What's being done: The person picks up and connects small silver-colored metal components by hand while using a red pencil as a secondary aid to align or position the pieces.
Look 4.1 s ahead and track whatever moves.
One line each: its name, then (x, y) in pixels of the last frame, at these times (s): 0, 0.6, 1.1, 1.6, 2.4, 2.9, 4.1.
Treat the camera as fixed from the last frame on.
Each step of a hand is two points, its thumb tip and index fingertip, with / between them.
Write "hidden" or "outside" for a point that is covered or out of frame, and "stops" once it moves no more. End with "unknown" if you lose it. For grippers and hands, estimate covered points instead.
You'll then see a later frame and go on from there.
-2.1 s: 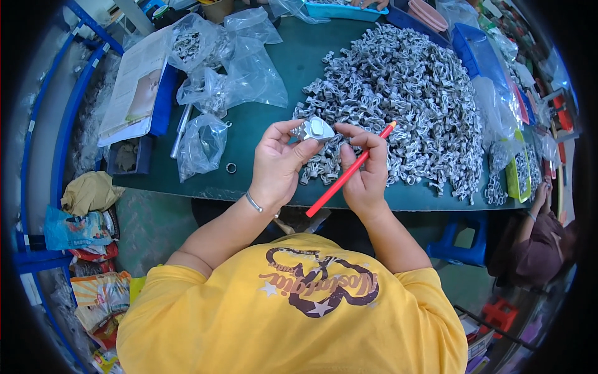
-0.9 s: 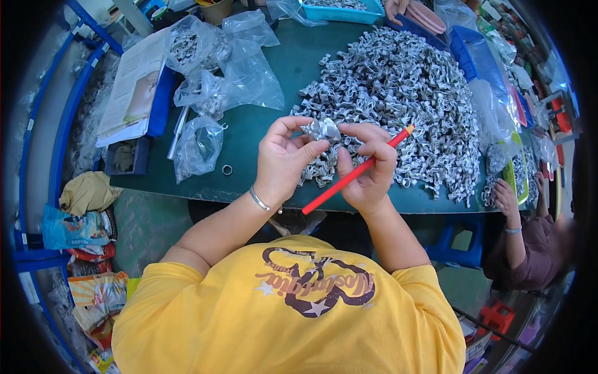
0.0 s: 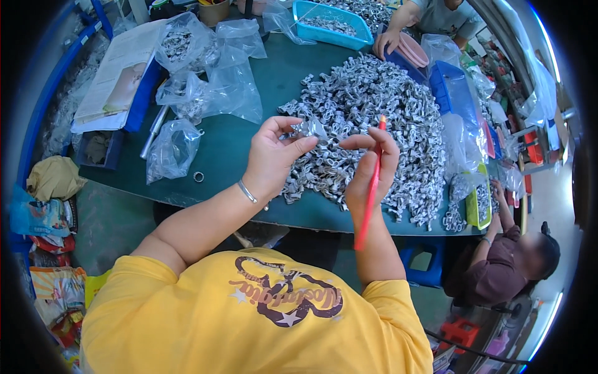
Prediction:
red pencil: (372, 183) (379, 182) (375, 181) (374, 181) (337, 156) (358, 137) (454, 118)
chunky silver metal casting: (310, 129) (318, 132) (316, 132) (316, 132) (310, 126) (338, 113) (427, 79)
left hand: (311, 140)/(299, 121) (322, 146)/(310, 123) (320, 147)/(308, 122) (320, 145)/(308, 123) (310, 134)/(304, 118) (304, 127)/(308, 121) (320, 146)/(325, 129)
right hand: (364, 154)/(366, 135) (362, 152)/(354, 148) (354, 153)/(347, 148) (354, 153)/(347, 149) (315, 143)/(326, 130) (328, 123)/(356, 109) (441, 84)/(426, 75)

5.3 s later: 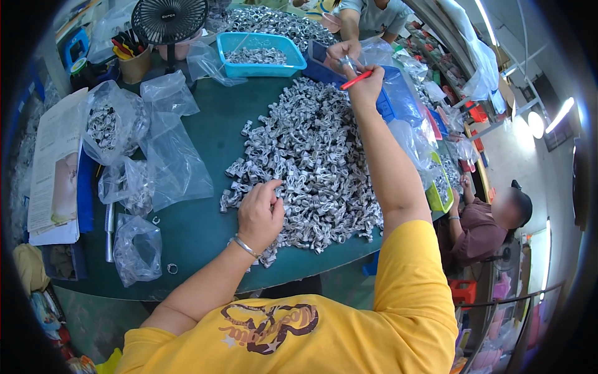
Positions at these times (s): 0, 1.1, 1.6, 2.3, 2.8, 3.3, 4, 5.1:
red pencil: (358, 79) (297, 265) (291, 262) (292, 260) (291, 259) (293, 259) (299, 258) hidden
left hand: (279, 200)/(280, 186) (254, 221)/(257, 213) (237, 267)/(231, 259) (219, 266)/(223, 264) (223, 268)/(228, 267) (229, 271)/(233, 271) (230, 271)/(233, 270) (236, 266)/(235, 259)
right hand: (344, 66)/(366, 66) (287, 253)/(290, 252) (286, 249)/(288, 247) (287, 249)/(288, 244) (287, 247)/(288, 242) (287, 246)/(289, 244) (290, 243)/(295, 242) (513, 301)/(524, 289)

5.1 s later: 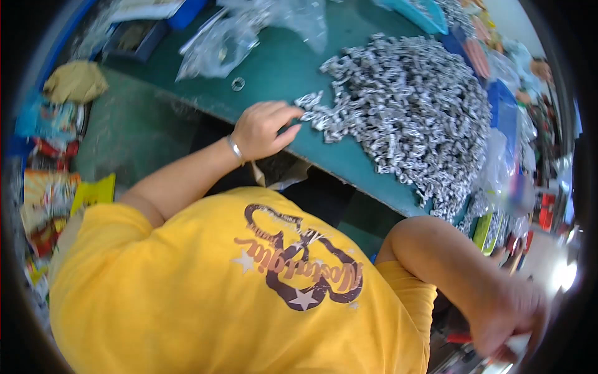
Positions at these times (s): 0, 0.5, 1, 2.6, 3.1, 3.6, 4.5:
red pencil: hidden hidden (343, 171) (343, 182) (334, 188) (354, 178) (346, 177)
small twisted silver metal link: (313, 114) (300, 114) (302, 138) (300, 161) hidden hidden hidden
small twisted silver metal link: hidden hidden hidden (316, 124) (316, 124) (309, 123) (308, 149)
left hand: (292, 124)/(296, 115) (290, 120)/(292, 110) (284, 141)/(291, 131) (282, 167)/(287, 155) (292, 149)/(295, 135) (295, 128)/(303, 120) (293, 156)/(300, 142)

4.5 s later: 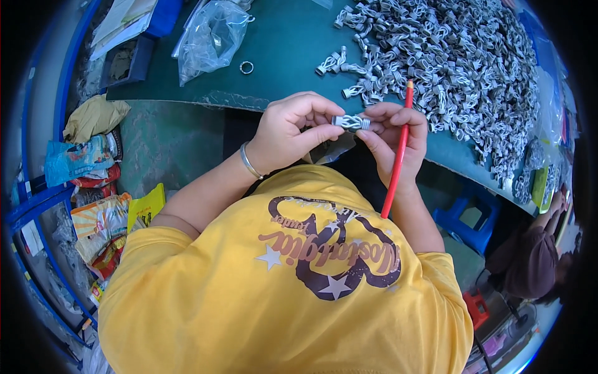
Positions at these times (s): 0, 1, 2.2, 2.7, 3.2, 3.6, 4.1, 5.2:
red pencil: (400, 150) (402, 147) (406, 157) (384, 155) (397, 145) (389, 137) (396, 144) (400, 142)
small twisted silver metal link: (355, 91) (356, 96) (351, 134) (331, 143) hidden hidden hidden hidden
small twisted silver metal link: (328, 64) (328, 64) (328, 64) (328, 64) (321, 85) (343, 108) (352, 120) hidden
small twisted silver metal link: (340, 59) (340, 59) (340, 59) (340, 59) (340, 59) (340, 59) (340, 59) (342, 87)
left hand: (335, 132)/(340, 115) (340, 101)/(340, 92) (333, 140)/(337, 122) (323, 123)/(325, 103) (316, 82)/(314, 83) (327, 92)/(334, 102) (338, 134)/(342, 113) (321, 78)/(328, 78)
right hand: (360, 135)/(390, 118) (381, 117)/(393, 118) (361, 146)/(398, 134) (351, 140)/(371, 138) (374, 120)/(384, 122) (360, 116)/(372, 111) (358, 129)/(386, 120) (380, 115)/(391, 116)

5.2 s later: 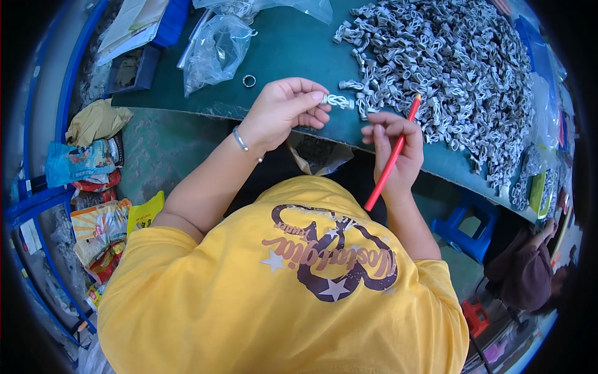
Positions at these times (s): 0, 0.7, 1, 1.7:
red pencil: (394, 153) (392, 158) (381, 163) (395, 149)
small twisted silver metal link: (338, 101) (346, 131) (336, 147) hidden
small twisted silver metal link: (351, 85) (351, 85) (351, 85) (347, 96)
left hand: (319, 92)/(325, 92) (331, 135)/(336, 116) (323, 152)/(328, 137) (337, 102)/(337, 89)
right hand: (375, 128)/(386, 128) (352, 148)/(386, 141) (341, 158)/(372, 149) (376, 127)/(388, 129)

